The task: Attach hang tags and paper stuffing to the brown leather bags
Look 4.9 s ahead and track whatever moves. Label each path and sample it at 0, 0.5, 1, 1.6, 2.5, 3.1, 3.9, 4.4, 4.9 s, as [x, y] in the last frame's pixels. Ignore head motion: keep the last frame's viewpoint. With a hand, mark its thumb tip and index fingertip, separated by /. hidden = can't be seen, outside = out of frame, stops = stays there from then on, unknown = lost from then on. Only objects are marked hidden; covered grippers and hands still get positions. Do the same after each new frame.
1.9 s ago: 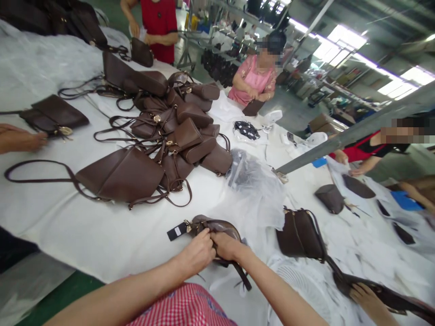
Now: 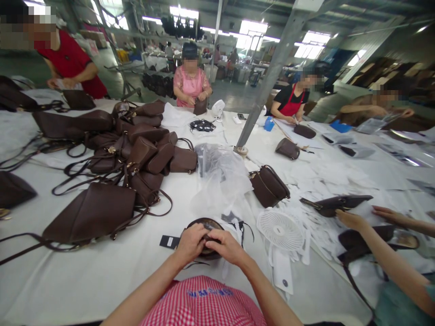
brown leather bag with black tag: [204, 238] [207, 238] [204, 239] [199, 238] [200, 239] [200, 239] [211, 244] [210, 242] [215, 241]
left hand: [203, 238]/[208, 237] [190, 228]/[196, 230] [194, 237]/[194, 241] [213, 251]/[216, 248] unknown
right hand: [207, 243]/[207, 246] [221, 248]/[219, 241] [225, 250]/[220, 243] [222, 244]/[223, 234] [222, 239]/[213, 224] [215, 253]/[214, 250] [235, 245]/[232, 241] [237, 238]/[230, 228] [222, 243]/[220, 239]

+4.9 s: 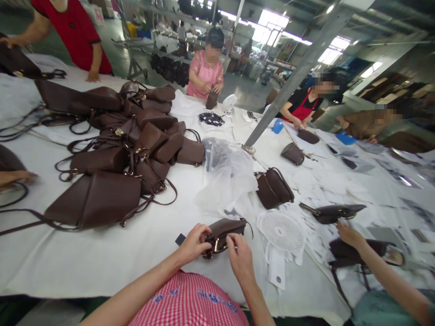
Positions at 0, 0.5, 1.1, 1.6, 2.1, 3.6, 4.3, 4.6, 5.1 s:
brown leather bag with black tag: [222, 235] [228, 237] [227, 236] [228, 237] [228, 235] [227, 241] [232, 240] [232, 243] [226, 248]
left hand: [208, 249]/[212, 238] [218, 265]/[226, 244] [224, 262]/[227, 247] [224, 262]/[226, 248] [224, 254]/[225, 247] [220, 260]/[223, 256] [223, 264]/[225, 236] [223, 258]/[224, 238] [210, 260]/[217, 242]
right hand: [229, 238]/[226, 234] [227, 237]/[228, 244] [227, 244]/[228, 245] [227, 245]/[230, 247] [229, 244]/[229, 247] [237, 246]/[233, 245] [234, 246]/[231, 252] [229, 254]/[225, 258] [217, 255]/[214, 262]

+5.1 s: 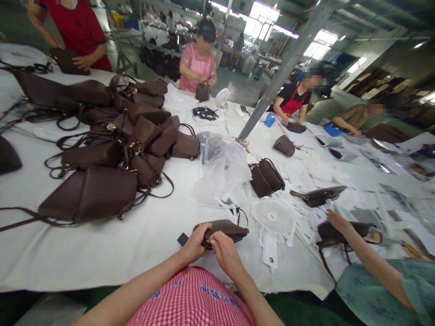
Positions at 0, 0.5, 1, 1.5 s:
left hand: [207, 245]/[214, 228] [211, 244]/[213, 227] [204, 244]/[216, 230] [208, 255]/[215, 230]

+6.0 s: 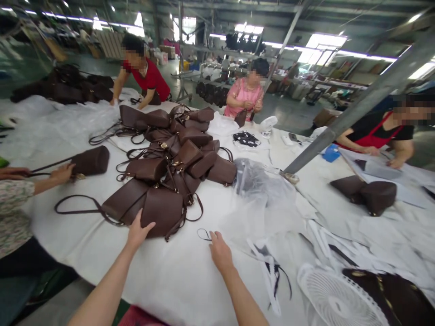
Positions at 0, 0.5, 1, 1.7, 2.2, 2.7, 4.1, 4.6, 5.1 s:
brown leather bag with strap: [162, 212] [162, 213] [184, 280] [209, 267] [202, 267] [202, 267] [208, 277] [222, 277] [226, 282]
black hang tag with string: hidden hidden hidden [276, 271] [280, 270] [291, 276] [194, 299] [208, 257] [196, 247]
left hand: [152, 221]/[142, 208] [149, 218]/[149, 214] [169, 273]/[178, 293] [182, 248]/[184, 246] [173, 256]/[171, 247] [174, 240]/[173, 231] [177, 290]/[191, 278] [188, 246]/[183, 257] [191, 259]/[193, 255]

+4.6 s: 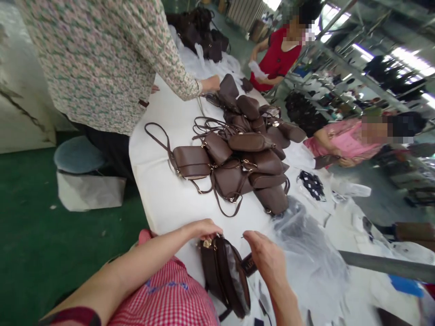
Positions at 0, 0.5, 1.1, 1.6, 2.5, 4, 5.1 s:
brown leather bag with strap: [226, 275] [224, 281] [223, 276] [223, 276] [224, 276] [219, 274] [212, 264]
black hang tag with string: [249, 264] [237, 244] [234, 226] [227, 223] hidden [222, 236] [219, 222]
left hand: [225, 234]/[216, 238] [218, 243]/[220, 241] [214, 233]/[217, 224] [217, 230]/[219, 222] [218, 228]/[216, 223] [204, 231]/[206, 234] [213, 219]/[211, 218]
right hand: [247, 240]/[242, 240] [232, 241]/[229, 245] [226, 241]/[222, 242] [224, 234]/[220, 237] [225, 235]/[222, 228] [226, 243]/[221, 239] [212, 220]/[210, 225]

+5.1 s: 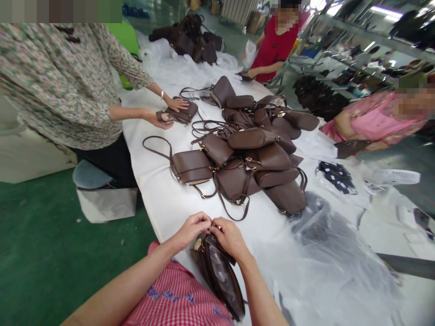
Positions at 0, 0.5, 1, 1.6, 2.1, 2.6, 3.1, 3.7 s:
brown leather bag with strap: [220, 274] [220, 275] [219, 276] [221, 273] [219, 276] [212, 271] [210, 272] [219, 285]
black hang tag with string: [216, 230] [213, 232] [212, 231] [212, 227] [212, 231] [199, 222] [195, 229] hidden
left hand: [211, 227]/[210, 226] [209, 227]/[212, 227] [207, 228]/[209, 231] [205, 227]/[205, 225] [207, 229]/[210, 227] [196, 220]/[200, 220] [199, 227]/[200, 228] [193, 246]/[184, 250]
right hand: [212, 228]/[210, 233] [213, 229]/[211, 235] [212, 230]/[211, 235] [216, 228]/[215, 232] [215, 239]/[211, 231] [206, 226]/[202, 224] [202, 232]/[199, 232] [204, 263]/[207, 245]

